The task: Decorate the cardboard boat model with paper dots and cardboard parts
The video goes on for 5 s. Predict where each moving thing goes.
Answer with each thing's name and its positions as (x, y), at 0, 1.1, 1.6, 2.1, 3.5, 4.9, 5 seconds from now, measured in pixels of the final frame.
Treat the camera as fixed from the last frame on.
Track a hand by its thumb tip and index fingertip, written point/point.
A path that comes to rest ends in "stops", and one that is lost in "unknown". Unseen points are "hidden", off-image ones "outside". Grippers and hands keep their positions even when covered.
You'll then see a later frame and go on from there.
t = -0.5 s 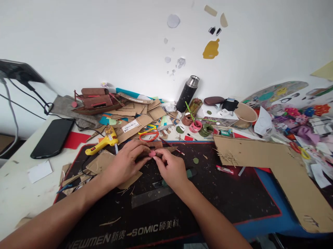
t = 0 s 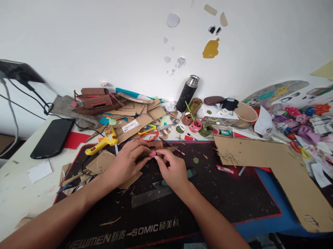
green paper dot with pink back: (196, 160) (196, 160) (196, 160) (196, 160) hidden (169, 159) (162, 161)
left hand: (150, 156)/(151, 154) (150, 155)/(151, 151) (153, 158)/(153, 150) (153, 157)/(153, 151) (132, 134)/(132, 130) (150, 159)/(154, 150) (153, 165)/(159, 153)

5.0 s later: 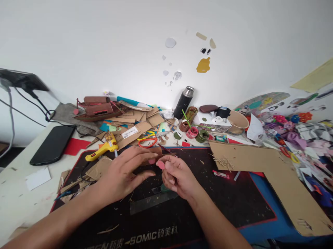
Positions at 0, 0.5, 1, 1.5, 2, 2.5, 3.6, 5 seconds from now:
yellow hot glue gun: (105, 148) (105, 148) (105, 148) (105, 148) (105, 148) (104, 147) (112, 151) (125, 164)
green paper dot with pink back: (161, 165) (151, 165) (150, 163) (151, 165) (148, 165) (155, 160) (159, 150) (158, 152)
left hand: (153, 170)/(158, 158) (150, 166)/(155, 161) (147, 162)/(151, 160) (146, 163)/(151, 166) (136, 154)/(141, 148) (102, 152)/(100, 142) (111, 161)/(118, 165) (122, 178)/(120, 183)
right hand: (164, 162)/(159, 165) (154, 165)/(149, 165) (149, 167)/(150, 163) (149, 170)/(149, 168) (149, 170)/(149, 167) (157, 161)/(154, 161) (161, 150)/(158, 157) (161, 152)/(157, 159)

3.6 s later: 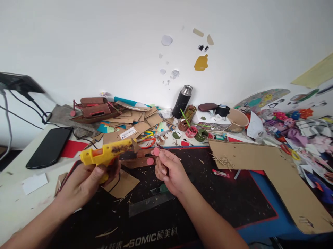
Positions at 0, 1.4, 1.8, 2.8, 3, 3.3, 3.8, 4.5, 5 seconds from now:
yellow hot glue gun: (108, 154) (122, 167) (122, 165) (97, 161) (98, 155) (98, 148) (97, 154) stops
green paper dot with pink back: (156, 151) (155, 153) (156, 154) (160, 156) (164, 157) (164, 161) (160, 163) (158, 160) (157, 159)
brown cardboard boat model: (144, 158) (144, 158) (144, 158) (144, 158) (144, 158) (144, 158) (144, 158) (151, 157) (154, 155)
left hand: (107, 164)/(115, 167) (119, 180)/(117, 185) (120, 177)/(117, 183) (98, 171)/(101, 171) unknown
right hand: (159, 151)/(156, 158) (158, 153)/(155, 160) (159, 154)/(156, 162) (163, 155)/(159, 161) (167, 156)/(163, 162) (165, 161)/(161, 163) (161, 166)/(159, 160) (159, 165)/(157, 157) (159, 163)/(157, 155)

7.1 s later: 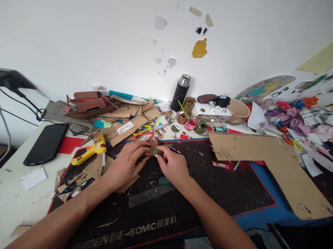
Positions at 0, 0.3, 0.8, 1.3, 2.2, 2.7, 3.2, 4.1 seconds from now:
left hand: (148, 156)/(151, 154) (147, 156)/(151, 154) (148, 157)/(151, 154) (146, 155)/(149, 151) (145, 155)/(147, 150) (146, 155)/(148, 149) (144, 154)/(148, 147) (119, 148)/(123, 139)
right hand: (157, 155)/(155, 148) (157, 155)/(155, 148) (157, 155)/(155, 148) (159, 154)/(157, 148) (159, 154)/(158, 150) (161, 153)/(158, 150) (200, 120)/(198, 122) (203, 112)/(205, 109)

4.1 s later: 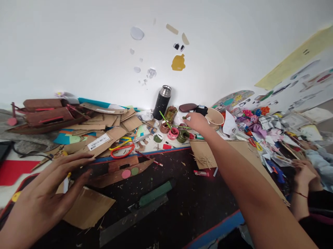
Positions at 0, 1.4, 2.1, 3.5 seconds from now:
small tan cardboard disc: (188, 118) (183, 115) (134, 171) (121, 193)
left hand: (87, 174)/(92, 162) (85, 175)/(95, 168) (129, 173)/(130, 172) (79, 184)/(87, 170)
right hand: (184, 121)/(186, 118) (183, 115)/(183, 117) (136, 167)/(138, 170) (120, 200)/(121, 191)

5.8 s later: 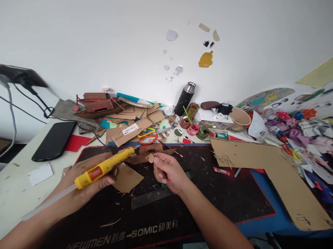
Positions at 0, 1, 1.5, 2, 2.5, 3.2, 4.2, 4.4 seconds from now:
yellow hot glue gun: hidden (124, 182) (121, 181) (125, 181) (124, 188) (122, 182) (124, 191) hidden
right hand: (152, 158)/(150, 161) (157, 159)/(152, 163) (157, 160)/(153, 164) (157, 161)/(153, 165) (157, 160)/(152, 166) (157, 160)/(155, 167) (158, 159)/(150, 166) (159, 159)/(154, 167)

